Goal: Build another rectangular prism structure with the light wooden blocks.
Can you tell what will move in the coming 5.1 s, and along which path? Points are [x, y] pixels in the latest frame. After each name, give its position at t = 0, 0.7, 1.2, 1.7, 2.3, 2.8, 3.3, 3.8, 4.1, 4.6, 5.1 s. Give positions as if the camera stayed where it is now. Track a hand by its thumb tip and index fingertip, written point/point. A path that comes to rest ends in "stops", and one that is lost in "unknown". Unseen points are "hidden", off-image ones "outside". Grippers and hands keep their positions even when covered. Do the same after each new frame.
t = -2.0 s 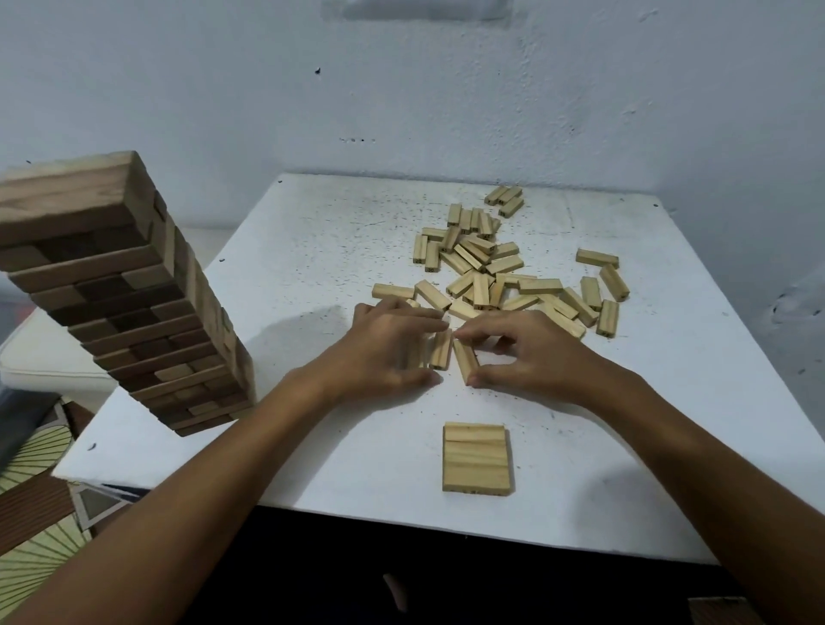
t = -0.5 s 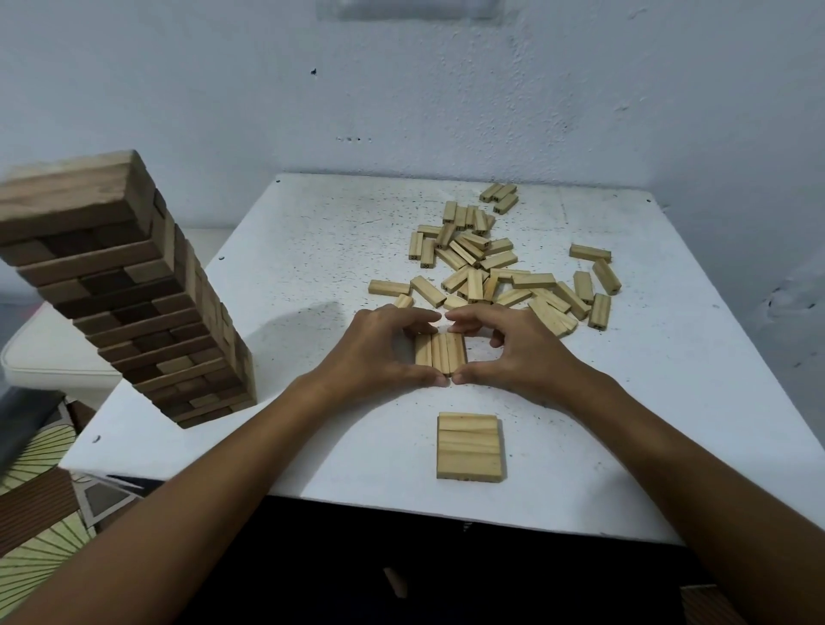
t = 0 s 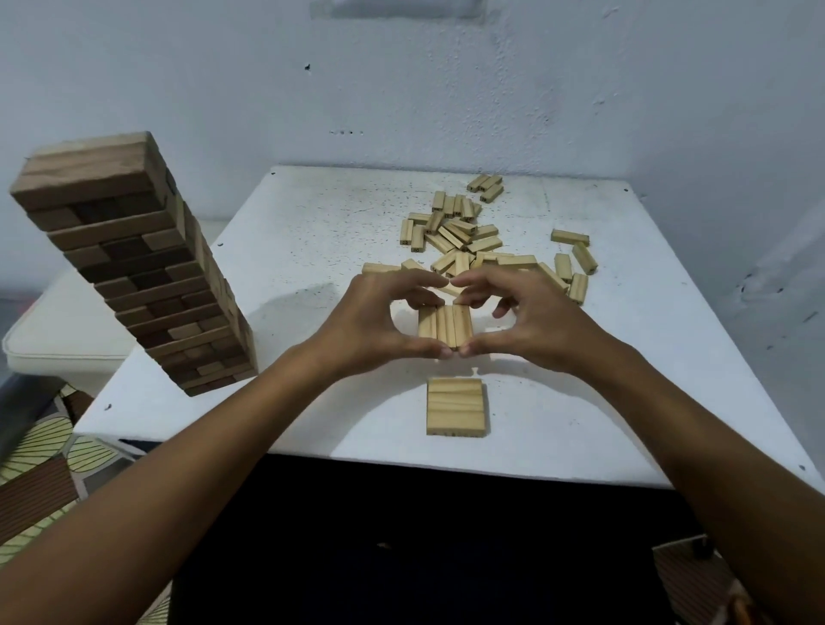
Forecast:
row of three light wooden blocks: [445, 326] [458, 396] stops
row of three light wooden blocks: hidden hidden hidden hidden hidden hidden hidden hidden hidden [460, 266] [463, 291]
left hand: [448, 357]/[444, 284] [468, 433]/[460, 314] [464, 435]/[458, 318] [469, 438]/[460, 330] [466, 439]/[459, 334] [445, 437]/[448, 360] [439, 424]/[444, 370] [422, 345]/[422, 320] [418, 315]/[405, 281] [447, 298]/[448, 286] [429, 298]/[431, 289]
right hand: [456, 354]/[448, 280] [473, 423]/[465, 336] [470, 427]/[464, 336] [469, 428]/[463, 337] [468, 428]/[464, 335] [481, 409]/[474, 339] [479, 416]/[471, 341] [486, 365]/[483, 322] [494, 311]/[493, 277] [458, 289]/[457, 250] [464, 316]/[454, 259]

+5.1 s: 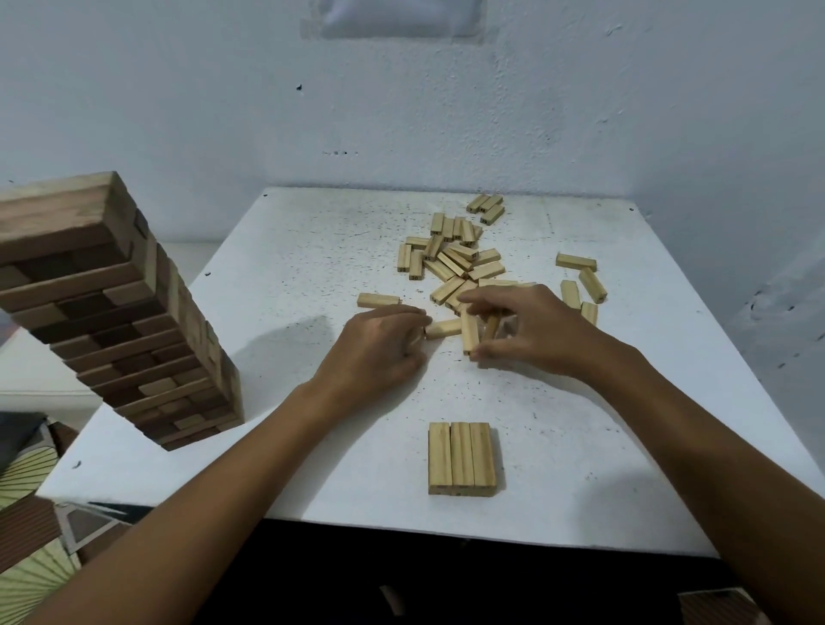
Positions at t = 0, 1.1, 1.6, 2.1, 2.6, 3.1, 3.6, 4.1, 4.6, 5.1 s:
row of three light wooden blocks: [467, 331] [460, 368] [463, 372] [459, 359] [462, 363] [461, 362] [460, 359] [459, 358] [461, 359] [460, 399]
left hand: [430, 335]/[432, 325] [462, 397]/[452, 339] [475, 389]/[454, 357] [461, 377]/[472, 329] [410, 315]/[422, 272] [414, 303]/[430, 274] [441, 340]/[435, 301] [452, 378]/[447, 336] [452, 380]/[450, 338] [448, 431]/[439, 364]
right hand: [468, 355]/[455, 292] [480, 392]/[466, 309] [490, 362]/[477, 344] [472, 380]/[471, 374] [543, 310]/[513, 269] [515, 308]/[501, 273] [488, 323]/[496, 276] [472, 381]/[466, 324] [477, 380]/[463, 324] [481, 426]/[465, 354]

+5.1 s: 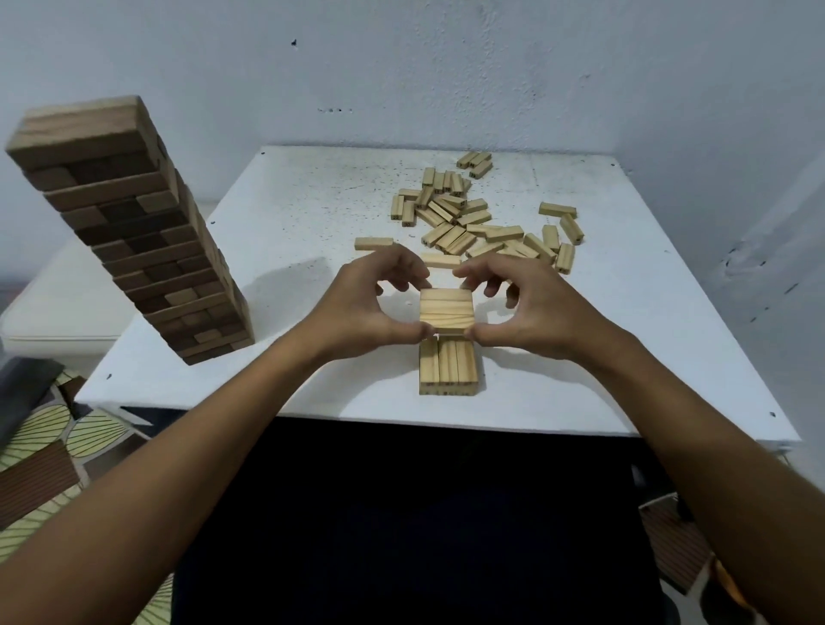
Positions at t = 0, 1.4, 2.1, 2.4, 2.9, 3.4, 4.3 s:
row of three light wooden blocks: [446, 311] [447, 351] [448, 366] stops
row of three light wooden blocks: hidden hidden [385, 260] [383, 259] [387, 257] [413, 291] [418, 292]
left hand: [435, 333]/[428, 283] [438, 379]/[444, 323] [418, 304]/[412, 283] [397, 271]/[385, 236] [396, 271]/[399, 269] [417, 306]/[415, 271] [419, 316]/[416, 251]
right hand: [464, 335]/[451, 276] [470, 377]/[452, 312] [471, 328]/[462, 290] [453, 286]/[445, 261] [452, 276]/[436, 260] [440, 299]/[426, 279] [433, 314]/[424, 261]

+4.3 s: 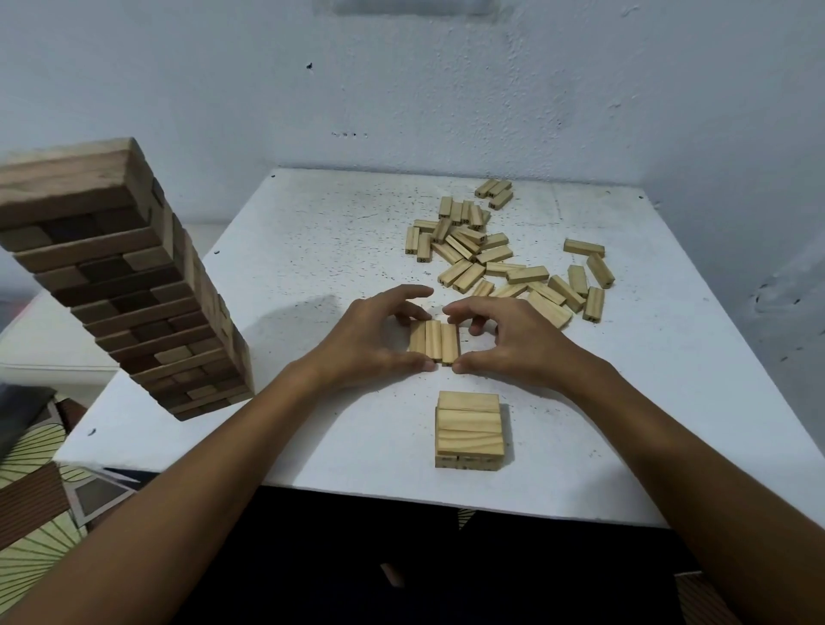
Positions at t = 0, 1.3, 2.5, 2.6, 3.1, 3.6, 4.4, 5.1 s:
row of three light wooden blocks: [434, 340] [469, 386] [466, 406] [467, 407] [466, 415] stops
row of three light wooden blocks: hidden hidden hidden hidden [537, 324] [537, 324] [496, 342] [483, 336]
left hand: [434, 368]/[433, 295] [475, 431]/[476, 342] [470, 457]/[471, 370] [470, 457]/[472, 372] [472, 405]/[466, 365] [481, 331]/[475, 308] [464, 353]/[474, 313] [493, 365]/[479, 320]
right hand: [450, 366]/[441, 306] [496, 426]/[478, 349] [494, 445]/[473, 371] [494, 444]/[475, 372] [493, 420]/[484, 362] [533, 346]/[536, 299] [506, 358]/[500, 306] [496, 337]/[487, 322]

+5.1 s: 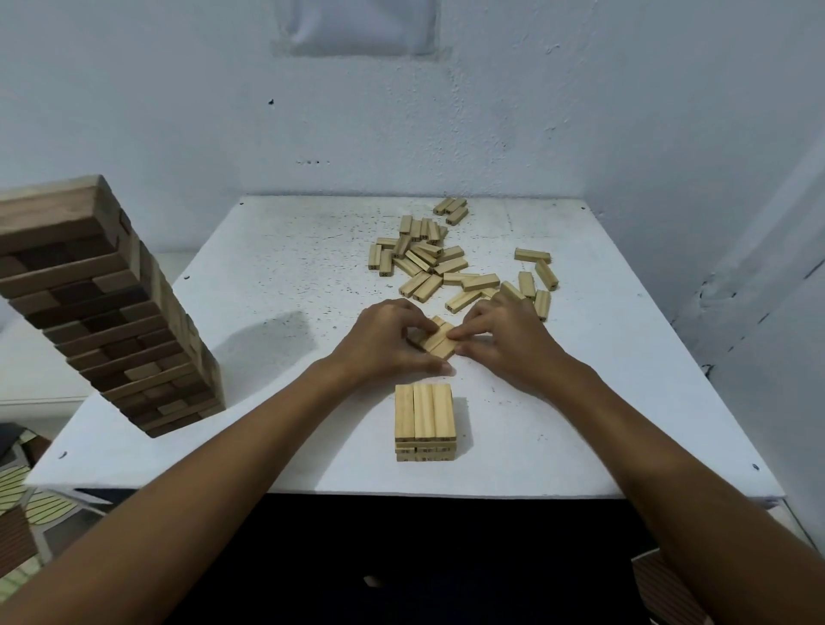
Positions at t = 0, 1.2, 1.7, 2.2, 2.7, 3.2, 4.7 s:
row of three light wooden blocks: [438, 339] [423, 335] [424, 334] [424, 325] [425, 387] [424, 408] [425, 410]
left hand: [450, 366]/[437, 325] [411, 293]/[399, 265] [414, 352]/[410, 293] [412, 348]/[406, 294] [410, 415]/[408, 340] [405, 436]/[411, 360] [373, 380]/[394, 360]
right hand: [452, 340]/[443, 327] [445, 287]/[468, 258] [433, 355]/[430, 294] [437, 348]/[436, 291] [444, 411]/[437, 345] [442, 430]/[434, 364] [473, 394]/[398, 418]

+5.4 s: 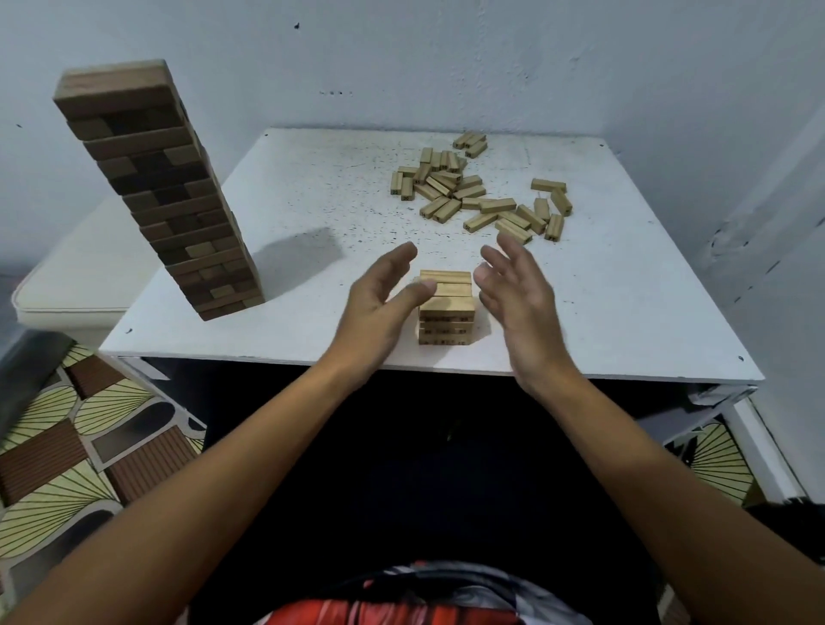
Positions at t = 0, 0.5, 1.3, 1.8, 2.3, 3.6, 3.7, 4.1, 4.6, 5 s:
row of three light wooden blocks: hidden hidden hidden hidden [511, 233] [511, 229] [510, 236] [489, 250] [484, 250] [475, 247]
left hand: [440, 282]/[420, 246] [439, 311]/[428, 255] [396, 256]/[407, 251] [418, 271]/[401, 254] [406, 257]/[406, 257] [459, 243]/[465, 243] [456, 243]/[456, 250] [445, 246]/[448, 252] [472, 267]/[479, 260] [451, 256]/[453, 239]
right hand: [469, 266]/[492, 230] [453, 321]/[480, 232] [507, 261]/[473, 257] [495, 268]/[478, 259] [492, 261]/[474, 259] [514, 243]/[511, 223] [517, 254]/[515, 234] [487, 264]/[486, 240] [495, 256]/[503, 232] [490, 263]/[483, 236]

